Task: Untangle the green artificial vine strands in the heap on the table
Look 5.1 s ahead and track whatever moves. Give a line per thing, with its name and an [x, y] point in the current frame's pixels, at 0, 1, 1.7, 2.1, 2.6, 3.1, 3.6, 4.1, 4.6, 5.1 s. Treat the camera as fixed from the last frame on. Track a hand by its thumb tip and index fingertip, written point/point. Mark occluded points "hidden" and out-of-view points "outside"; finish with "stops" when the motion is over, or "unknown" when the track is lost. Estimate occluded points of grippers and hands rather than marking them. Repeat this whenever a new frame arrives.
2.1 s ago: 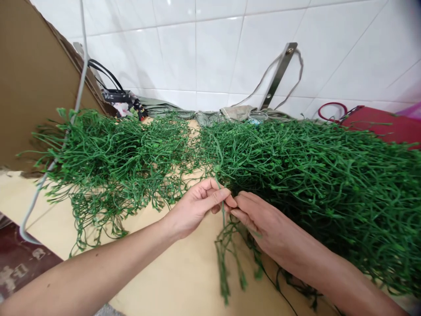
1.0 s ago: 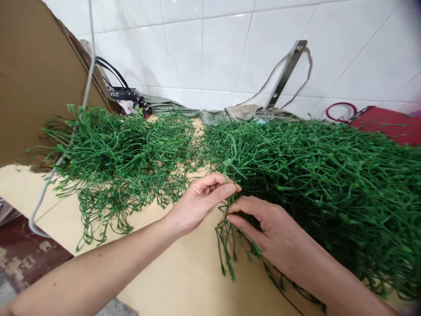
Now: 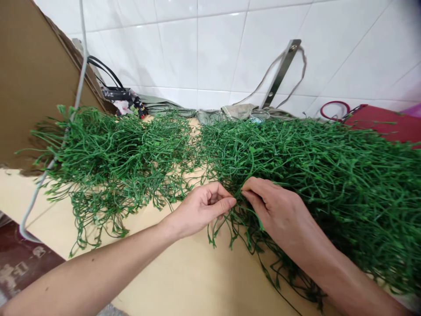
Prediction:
green artificial vine sprig: [239, 204] [217, 177] [231, 189] [234, 190] [236, 196] [235, 200] [234, 194] [235, 198] [236, 209] [233, 196]
left hand: [243, 199]/[229, 206] [218, 175]/[211, 183] [235, 193]/[227, 189] [239, 196]/[225, 188] [235, 197]/[229, 199] [236, 203]/[229, 209] [235, 193]/[225, 199] [239, 197]/[228, 205] [245, 206]/[235, 214] [236, 192]/[227, 197]
right hand: [247, 191]/[246, 204] [259, 195]/[244, 183] [279, 172]/[269, 173] [248, 188]/[244, 182] [240, 198]/[238, 203] [252, 186]/[251, 192] [239, 191]/[236, 190] [241, 196]/[237, 199] [250, 179]/[250, 187] [234, 197]/[231, 205]

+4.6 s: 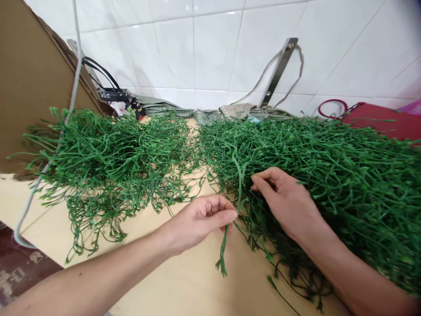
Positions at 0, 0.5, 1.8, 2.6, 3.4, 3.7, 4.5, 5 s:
green artificial vine sprig: [236, 211] [232, 198] [234, 204] [231, 193] [224, 186] [221, 195] hidden hidden
left hand: [245, 208]/[234, 216] [236, 194]/[226, 199] [240, 201]/[228, 207] [226, 193]/[226, 188] [232, 190]/[230, 183] [228, 190]/[217, 191] unknown
right hand: [250, 180]/[250, 188] [234, 199]/[231, 206] [237, 200]/[232, 205] [243, 191]/[237, 195] [225, 203]/[221, 217] [224, 217]/[223, 233] [207, 229]/[214, 240] [215, 219]/[217, 233]

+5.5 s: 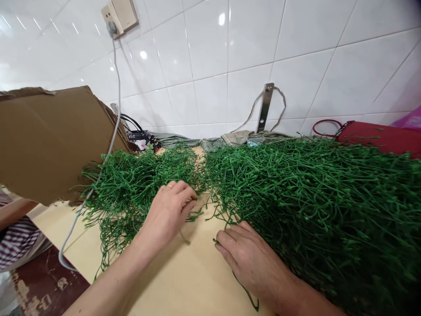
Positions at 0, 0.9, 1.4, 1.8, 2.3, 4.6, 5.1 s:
green artificial vine bunch: hidden hidden hidden hidden hidden [401, 141] [230, 227]
left hand: [192, 199]/[193, 200] [229, 197]/[237, 195] [192, 183]/[197, 172] [170, 162]/[170, 157] [188, 220]/[188, 194] [143, 182]/[158, 160] [177, 203]/[174, 197]
right hand: [222, 240]/[223, 254] [246, 218]/[244, 196] [232, 223]/[226, 205] [232, 223]/[225, 206] [231, 223]/[225, 208] [347, 70]/[357, 123] [230, 219]/[240, 234]

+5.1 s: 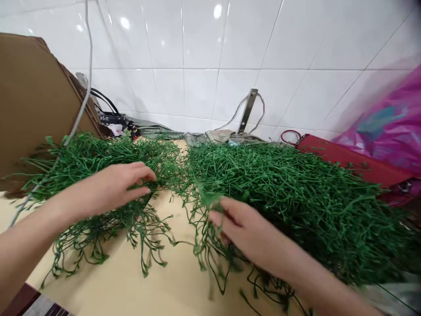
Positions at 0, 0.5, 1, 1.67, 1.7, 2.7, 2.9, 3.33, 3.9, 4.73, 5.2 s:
green artificial vine bunch: [212, 219] [203, 248] [260, 211] [230, 208] [230, 209] [237, 203] [237, 210] [242, 214] [245, 232] [241, 213] [235, 211]
right hand: [213, 212]/[221, 226] [212, 236]/[205, 241] [248, 198]/[245, 208] [260, 194]/[252, 177] [255, 196]/[248, 180] [257, 191]/[245, 193] [246, 200]/[243, 197] [254, 200]/[249, 205] [283, 182]/[275, 184] [251, 197]/[250, 209] [286, 156]/[281, 153]

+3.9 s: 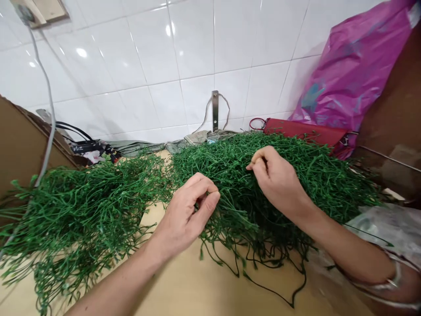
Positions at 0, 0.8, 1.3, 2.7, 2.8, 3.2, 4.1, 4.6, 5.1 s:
green artificial vine bunch: [227, 212] [223, 198] [216, 198] [226, 204] [227, 199] [231, 206] [227, 206] [223, 212] [207, 236]
left hand: [219, 192]/[216, 205] [219, 188]/[218, 200] [212, 181]/[212, 196] [221, 189]/[220, 203] [222, 190]/[221, 203] [228, 197]/[226, 209] [231, 194]/[224, 204] [226, 191]/[213, 211] [222, 191]/[211, 216]
right hand: [251, 162]/[246, 166] [229, 182]/[230, 192] [244, 140]/[240, 138] [241, 177]/[230, 169] [233, 183]/[225, 178] [235, 193]/[229, 195] [233, 189]/[230, 194] [229, 195]/[224, 207] unknown

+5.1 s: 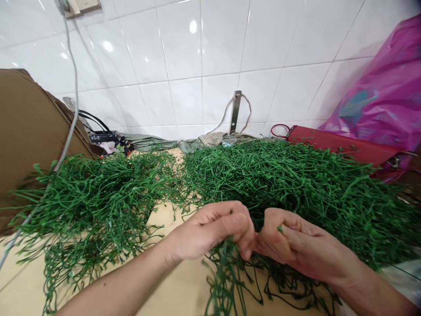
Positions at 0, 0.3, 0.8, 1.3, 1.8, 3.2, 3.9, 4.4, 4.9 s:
green artificial vine bunch: [229, 263] [243, 222] [243, 224] [244, 222] [247, 218] [246, 219] [245, 221] [245, 242] [226, 222]
left hand: [252, 212]/[232, 236] [224, 181]/[218, 199] [248, 205]/[239, 207] [245, 204]/[236, 201] [242, 209]/[239, 209] [242, 202]/[242, 211] [244, 205]/[245, 205] [257, 213]/[243, 219] [226, 183]/[221, 189]

